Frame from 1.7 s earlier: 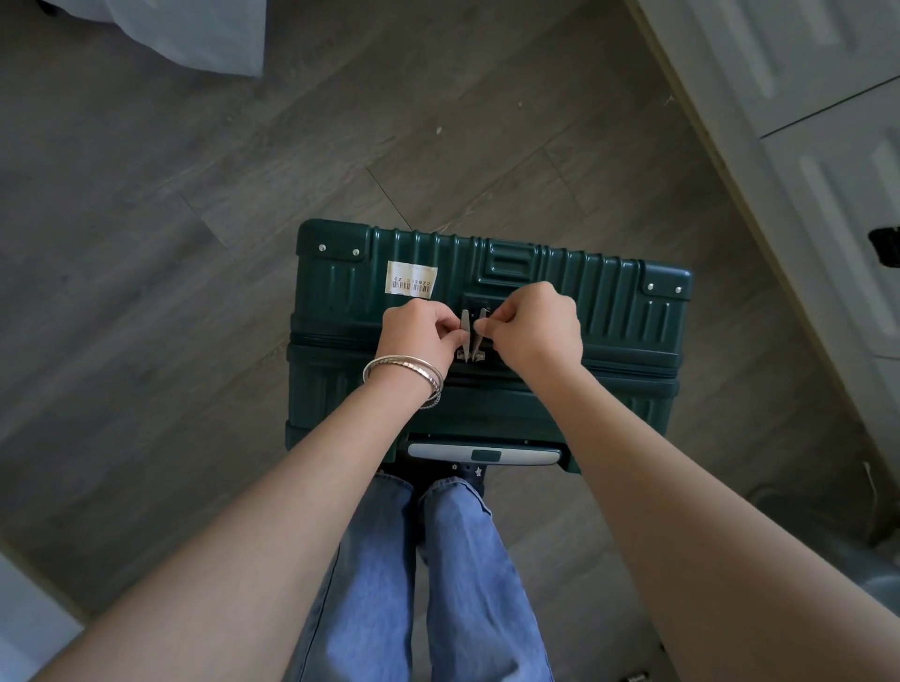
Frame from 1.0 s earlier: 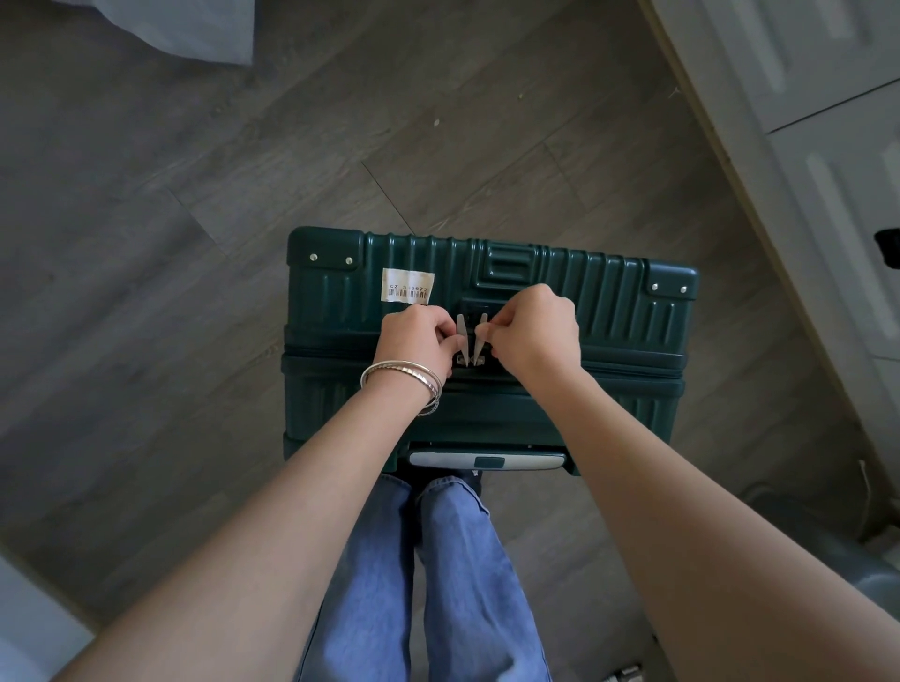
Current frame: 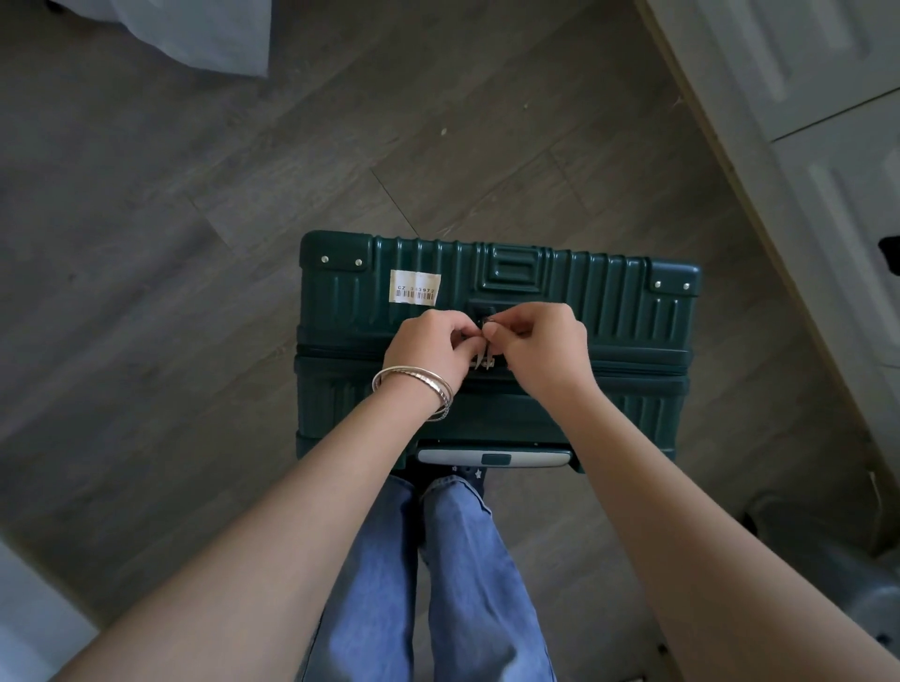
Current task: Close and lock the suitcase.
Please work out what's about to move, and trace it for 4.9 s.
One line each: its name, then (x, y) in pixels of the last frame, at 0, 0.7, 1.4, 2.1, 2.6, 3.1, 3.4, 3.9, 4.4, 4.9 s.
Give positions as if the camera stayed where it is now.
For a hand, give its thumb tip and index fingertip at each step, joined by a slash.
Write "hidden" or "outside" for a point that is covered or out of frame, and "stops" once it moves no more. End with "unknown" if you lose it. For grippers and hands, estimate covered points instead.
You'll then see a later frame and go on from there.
left hand: (484, 333)/(484, 335) (457, 317)/(439, 223) (463, 321)/(442, 223) (465, 324)/(443, 225) (467, 329)/(444, 226) (468, 333)/(452, 229) (469, 333)/(450, 229) (491, 331)/(451, 231) stops
right hand: (491, 319)/(486, 315) (476, 311)/(482, 321) (481, 308)/(492, 311) (488, 315)/(488, 327) (478, 311)/(490, 322) (488, 316)/(504, 328) (485, 315)/(496, 319) (482, 314)/(499, 314) (504, 296)/(547, 269) (488, 303)/(545, 237)

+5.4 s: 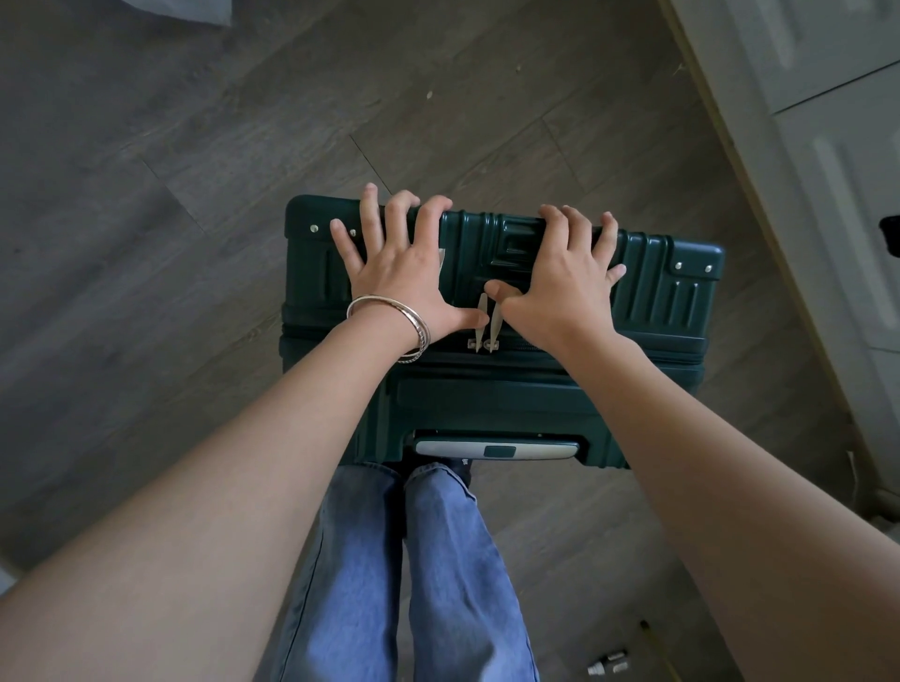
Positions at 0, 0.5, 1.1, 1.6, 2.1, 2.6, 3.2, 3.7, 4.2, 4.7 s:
dark green hard-shell suitcase: (496, 337) (500, 331) (494, 334) (474, 342) (319, 355) (141, 491) outside outside outside outside
left hand: (491, 308)/(447, 198) (490, 301)/(448, 194) (486, 315)/(439, 194) (462, 322)/(413, 202) (289, 340)/(197, 237) (99, 534)/outside outside outside outside outside
right hand: (491, 280)/(546, 204) (491, 268)/(547, 197) (494, 276)/(547, 192) (464, 310)/(521, 201) (306, 332)/(303, 189) (135, 469)/(7, 387) outside outside outside outside

